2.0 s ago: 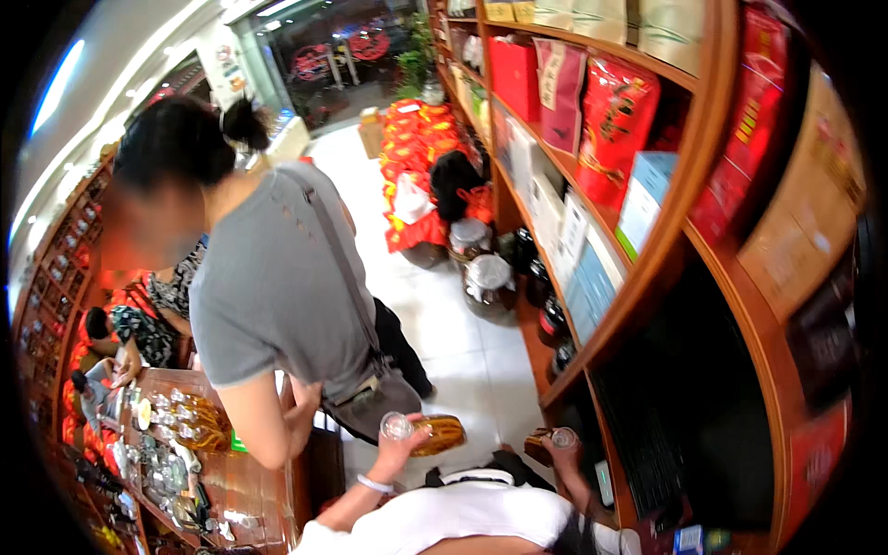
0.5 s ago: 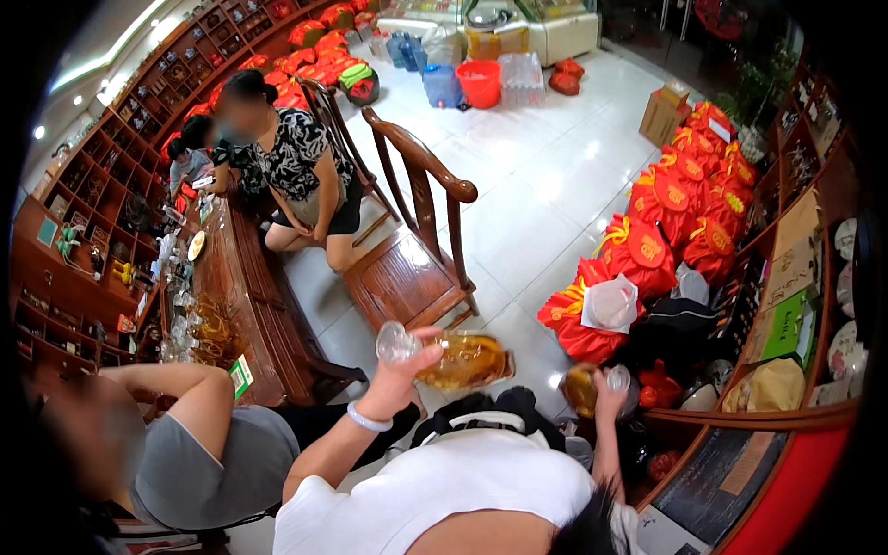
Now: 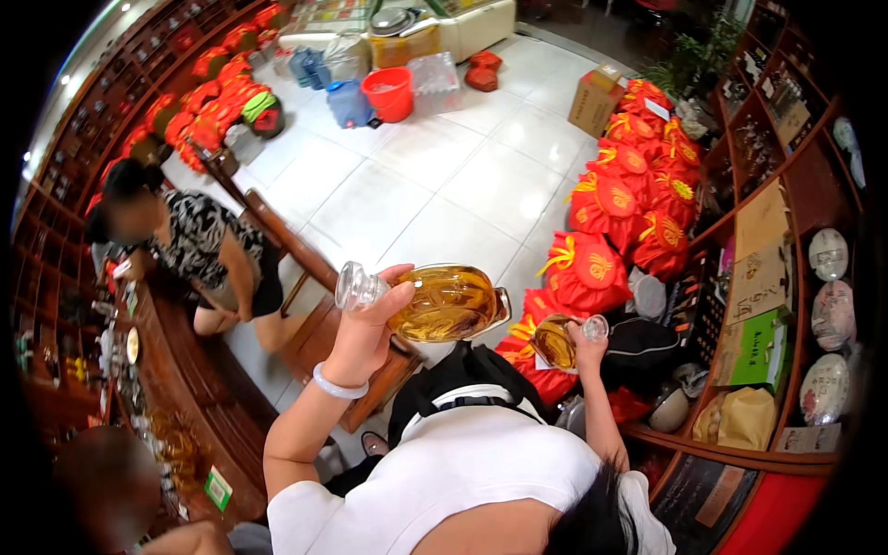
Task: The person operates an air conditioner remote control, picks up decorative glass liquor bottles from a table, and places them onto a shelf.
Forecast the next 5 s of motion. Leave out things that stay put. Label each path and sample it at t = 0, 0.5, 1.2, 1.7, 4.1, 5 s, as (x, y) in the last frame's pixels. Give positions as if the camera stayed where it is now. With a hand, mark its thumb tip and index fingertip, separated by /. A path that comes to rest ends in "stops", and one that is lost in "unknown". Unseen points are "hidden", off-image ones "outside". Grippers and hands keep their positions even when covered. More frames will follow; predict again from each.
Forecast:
round glass bottle of amber liquor: (434, 301) (443, 177) (502, 81) (589, 59) (673, 106) (677, 107)
round glass bottle of amber liquor: (559, 341) (578, 280) (598, 187) (608, 190) (773, 160) (770, 197)
left hand: (409, 288)/(411, 271) (431, 167)/(427, 165) (498, 72)/(492, 72) (587, 53)/(586, 54) (673, 104)/(673, 105) (676, 103)/(675, 105)
right hand: (570, 325)/(585, 319) (582, 263)/(591, 270) (599, 171)/(606, 182) (618, 177)/(617, 186) (773, 155)/(776, 163) (775, 192)/(782, 200)

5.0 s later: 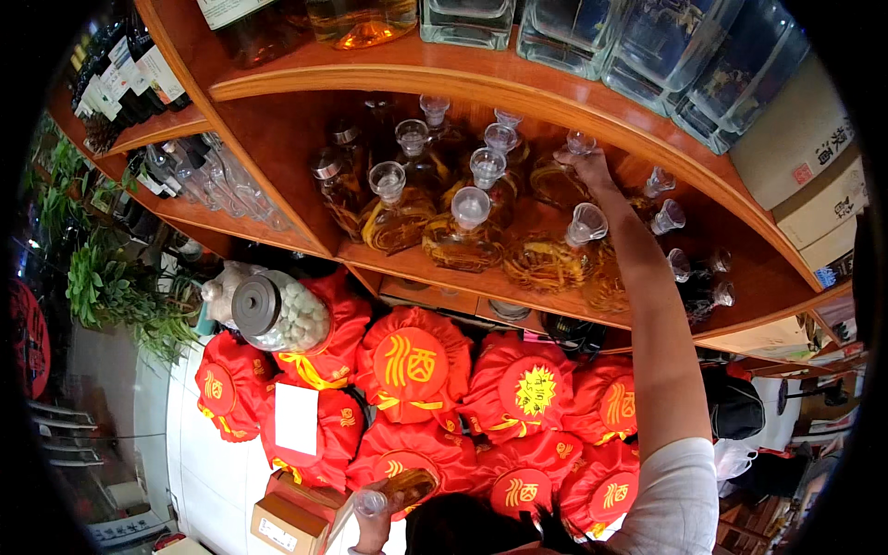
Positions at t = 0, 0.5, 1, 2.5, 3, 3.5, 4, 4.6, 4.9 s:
round glass bottle of amber liquor: (402, 490) (404, 456) (459, 202) hidden hidden hidden hidden hidden hidden
round glass bottle of amber liquor: (562, 176) (564, 175) (562, 195) (562, 195) (562, 195) (562, 195) hidden hidden hidden
left hand: (396, 498)/(389, 489) (390, 468)/(378, 451) (421, 187)/(393, 153) (570, 186)/(557, 163) (543, 207)/(537, 170) (529, 195)/(528, 160) (494, 157)/(495, 143) (630, 524)/(638, 515) (627, 546)/(631, 540)
right hand: (555, 155)/(565, 137) (565, 151)/(565, 140) (644, 388)/(651, 370) outside outside outside outside outside outside

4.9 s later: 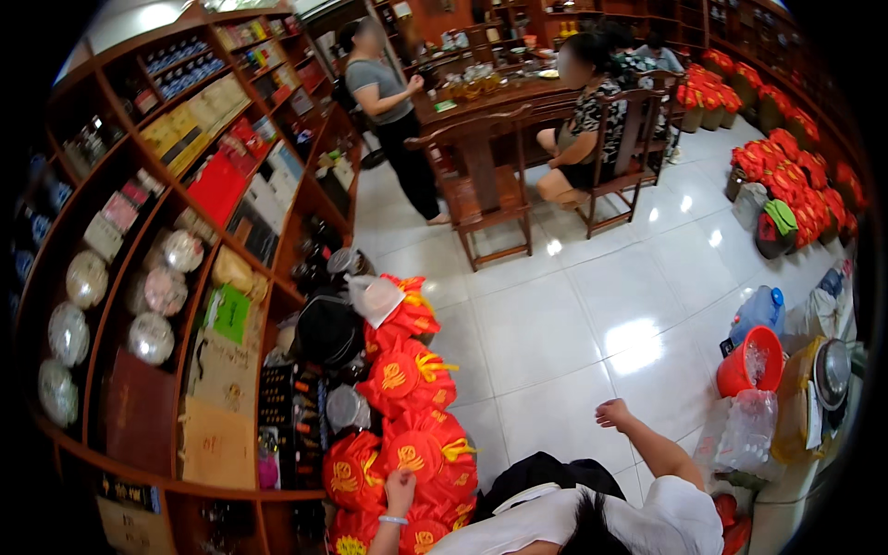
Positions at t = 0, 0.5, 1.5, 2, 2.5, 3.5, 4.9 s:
left hand: (412, 476)/(408, 473) (396, 436)/(393, 438) (376, 277)/(379, 279) (354, 204)/(355, 207) (335, 212)/(335, 216) (339, 152)/(339, 153) (419, 108)/(421, 106)
right hand: (597, 411)/(596, 412) (624, 368)/(624, 371) (384, 143)/(382, 141) (415, 191)/(418, 192) (408, 195)/(410, 195) (376, 141)/(376, 143) (423, 121)/(424, 122)

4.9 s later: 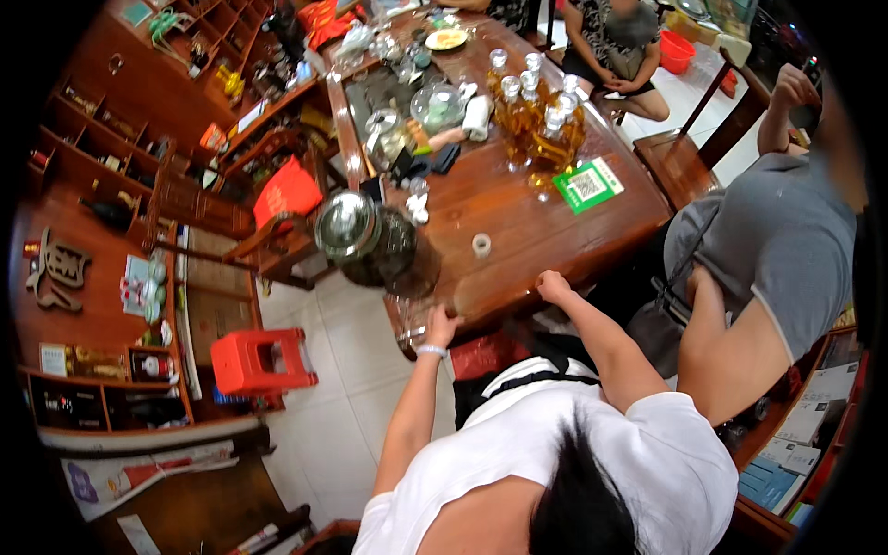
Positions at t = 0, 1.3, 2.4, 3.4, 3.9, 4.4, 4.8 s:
round glass bottle of amber liquor: (551, 148) (567, 235) (620, 326) (689, 471) (754, 439) (804, 365) (834, 275)
round glass bottle of amber liquor: (569, 128) (569, 128) (598, 200) (702, 430) (798, 347) (822, 276) (826, 214)
left hand: (459, 317)/(447, 311) (514, 274)/(506, 279) (606, 198)/(593, 181) (701, 424)/(703, 414) (799, 324)/(798, 322) (819, 255)/(816, 252) (824, 194)/(820, 192)
right hand: (542, 287)/(540, 287) (571, 233)/(579, 224) (624, 325)/(633, 322) (691, 475)/(698, 477) (760, 442)/(762, 445) (814, 366)/(814, 368) (843, 277)/(842, 278)

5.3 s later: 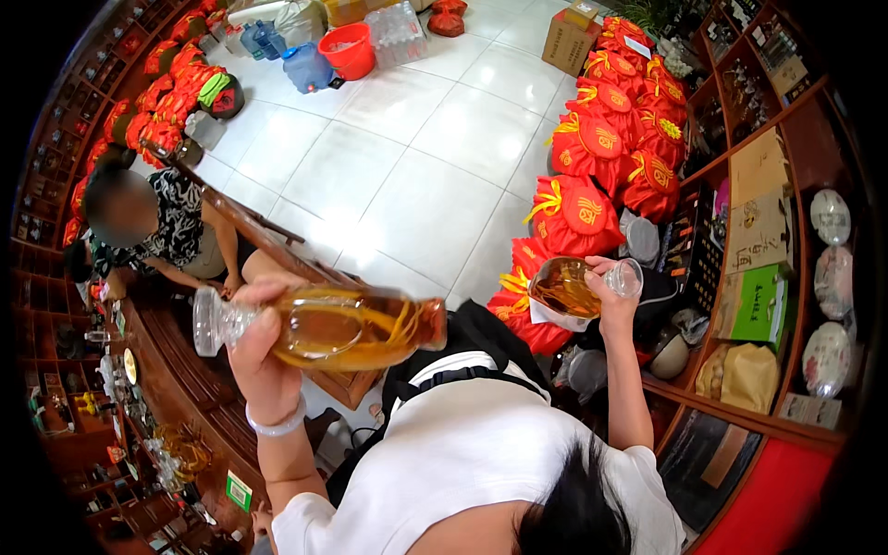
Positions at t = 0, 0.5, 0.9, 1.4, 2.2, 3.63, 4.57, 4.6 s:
round glass bottle of amber liquor: (572, 286) (541, 82) outside outside outside (649, 41) (758, 78) (758, 80)
round glass bottle of amber liquor: (344, 327) (405, 76) (492, 12) outside outside (630, 4) (649, 36) (647, 37)
left hand: (264, 322)/(278, 291) (389, 68)/(393, 66) (494, 11)/(496, 8) outside outside/(622, 1) (632, 4)/(633, 4) (647, 38)/(649, 38) (646, 38)/(647, 38)
right hand: (590, 277)/(601, 274) (556, 82)/(563, 79) outside outside outside (645, 36)/(650, 44) (751, 78)/(756, 76) (753, 81)/(757, 78)

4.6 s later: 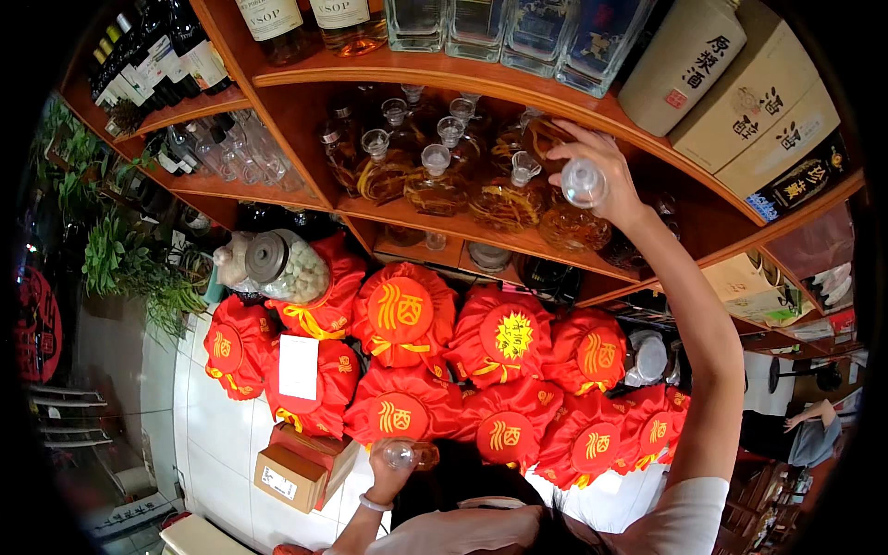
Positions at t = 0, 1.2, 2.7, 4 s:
round glass bottle of amber liquor: (554, 148) (516, 150) stops
round glass bottle of amber liquor: (413, 455) (408, 456) (409, 452) (438, 458)
left hand: (416, 454)/(409, 450) (410, 454)/(402, 449) (410, 449)/(401, 444) (446, 458)/(438, 446)
right hand: (561, 180)/(557, 154) (520, 157)/(517, 143) (509, 215)/(525, 184) (542, 489)/(545, 490)

